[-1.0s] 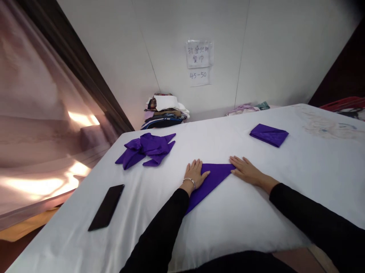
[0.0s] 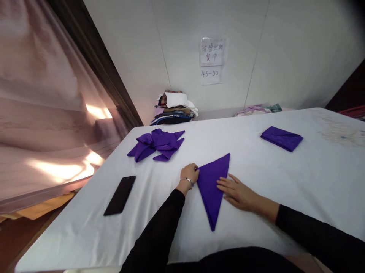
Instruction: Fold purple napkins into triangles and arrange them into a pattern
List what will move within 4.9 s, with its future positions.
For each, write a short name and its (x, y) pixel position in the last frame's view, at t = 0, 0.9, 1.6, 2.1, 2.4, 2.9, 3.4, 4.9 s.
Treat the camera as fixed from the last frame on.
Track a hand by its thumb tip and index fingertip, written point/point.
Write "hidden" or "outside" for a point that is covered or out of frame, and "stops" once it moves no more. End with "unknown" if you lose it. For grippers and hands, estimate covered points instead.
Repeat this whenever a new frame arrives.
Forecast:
purple cloth napkin: (212, 184) (210, 180) (212, 171) stops
left hand: (198, 170)/(198, 168) (193, 177)/(197, 172) (200, 178)/(198, 180) (199, 176)/(197, 179) (197, 176)/(196, 174) (194, 176)/(195, 171) (194, 176)/(196, 173) (193, 180)/(194, 182)
right hand: (226, 197)/(216, 187) (217, 198)/(212, 197) (216, 157)/(217, 156) (215, 154)/(218, 157) (215, 153)/(217, 152) (214, 152)/(215, 151) (214, 152)/(213, 153) (215, 153)/(215, 154)

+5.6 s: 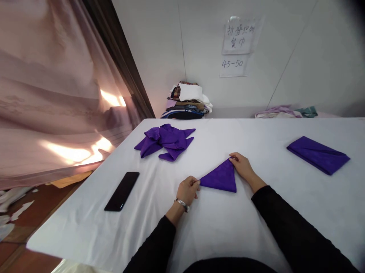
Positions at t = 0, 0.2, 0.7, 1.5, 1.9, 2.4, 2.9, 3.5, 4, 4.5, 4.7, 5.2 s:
purple cloth napkin: (223, 178) (223, 178) (225, 178) (223, 178) (220, 173) (223, 188) (224, 191) (225, 192) (225, 192) stops
left hand: (199, 182)/(198, 185) (200, 182)/(199, 185) (203, 184)/(200, 187) (200, 181)/(196, 186) (195, 175)/(195, 164) (195, 189)/(198, 188) (196, 186)/(199, 186) (196, 190)/(197, 187) (197, 192)/(197, 190) (197, 193)/(197, 194) (198, 193)/(197, 195) (199, 191)/(196, 195)
right hand: (230, 159)/(229, 157) (231, 159)/(229, 157) (232, 158)/(230, 156) (232, 156)/(232, 153) (236, 155)/(234, 151) (243, 168)/(238, 161) (240, 173)/(236, 167) stops

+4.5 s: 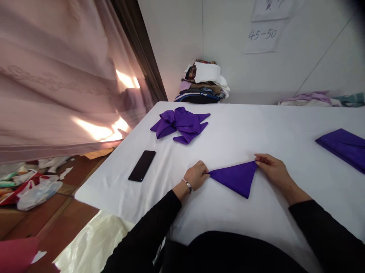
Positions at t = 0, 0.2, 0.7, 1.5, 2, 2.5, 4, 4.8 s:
purple cloth napkin: (238, 178) (238, 179) (237, 179) (236, 181) (236, 183) (237, 186) (235, 190) (235, 192)
right hand: (256, 162)/(255, 156) (256, 162)/(254, 156) (255, 162)/(253, 156) (252, 164)/(250, 167) (255, 168)/(251, 169) (258, 171)/(253, 172) (263, 180)/(256, 179) (265, 184)/(254, 178)

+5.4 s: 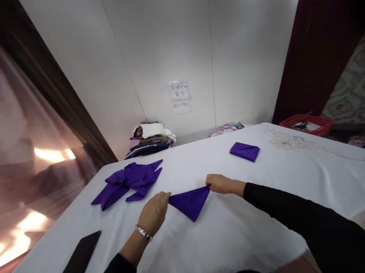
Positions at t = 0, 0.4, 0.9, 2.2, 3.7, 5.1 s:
purple cloth napkin: (191, 202) (189, 192) (189, 200) stops
left hand: (165, 200)/(171, 194) (169, 210)/(176, 202) (174, 222)/(176, 219) (169, 221)/(173, 219) unknown
right hand: (211, 186)/(207, 189) (211, 185)/(209, 189) (214, 196)/(210, 198) (213, 196)/(212, 198) (212, 187)/(211, 190) (192, 206)/(190, 190)

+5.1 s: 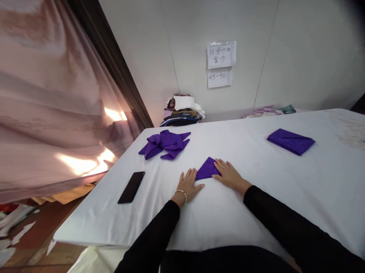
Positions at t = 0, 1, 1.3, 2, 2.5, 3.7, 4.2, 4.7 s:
left hand: (203, 184)/(197, 170) (214, 171)/(209, 161) (210, 174)/(212, 164) (212, 171)/(208, 161) (194, 173)/(194, 165) (190, 169)/(186, 163) (217, 174)/(210, 162) (215, 176)/(211, 161)
right hand: (213, 176)/(213, 163) (225, 174)/(227, 160) (199, 172)/(200, 157) (211, 171)/(211, 158) unknown

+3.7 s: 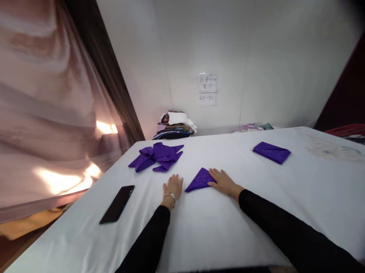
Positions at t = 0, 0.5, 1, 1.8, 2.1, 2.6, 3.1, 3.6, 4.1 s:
purple cloth napkin: (202, 180) (202, 180) (202, 180) (202, 180) (209, 178) (206, 179) (211, 190) stops
left hand: (183, 180)/(180, 175) (210, 184)/(204, 173) (208, 186)/(204, 172) (202, 177)/(199, 170) (203, 180)/(199, 174) (202, 181)/(202, 178) (204, 192)/(209, 192) (215, 207)/(212, 189) (216, 210)/(213, 190)
right hand: (208, 183)/(208, 171) (208, 180)/(208, 170) (199, 181)/(197, 170) (230, 182)/(227, 174) (234, 179)/(231, 175) (219, 182)/(215, 167) (223, 183)/(218, 184) (226, 189)/(217, 188) (218, 193)/(214, 181)

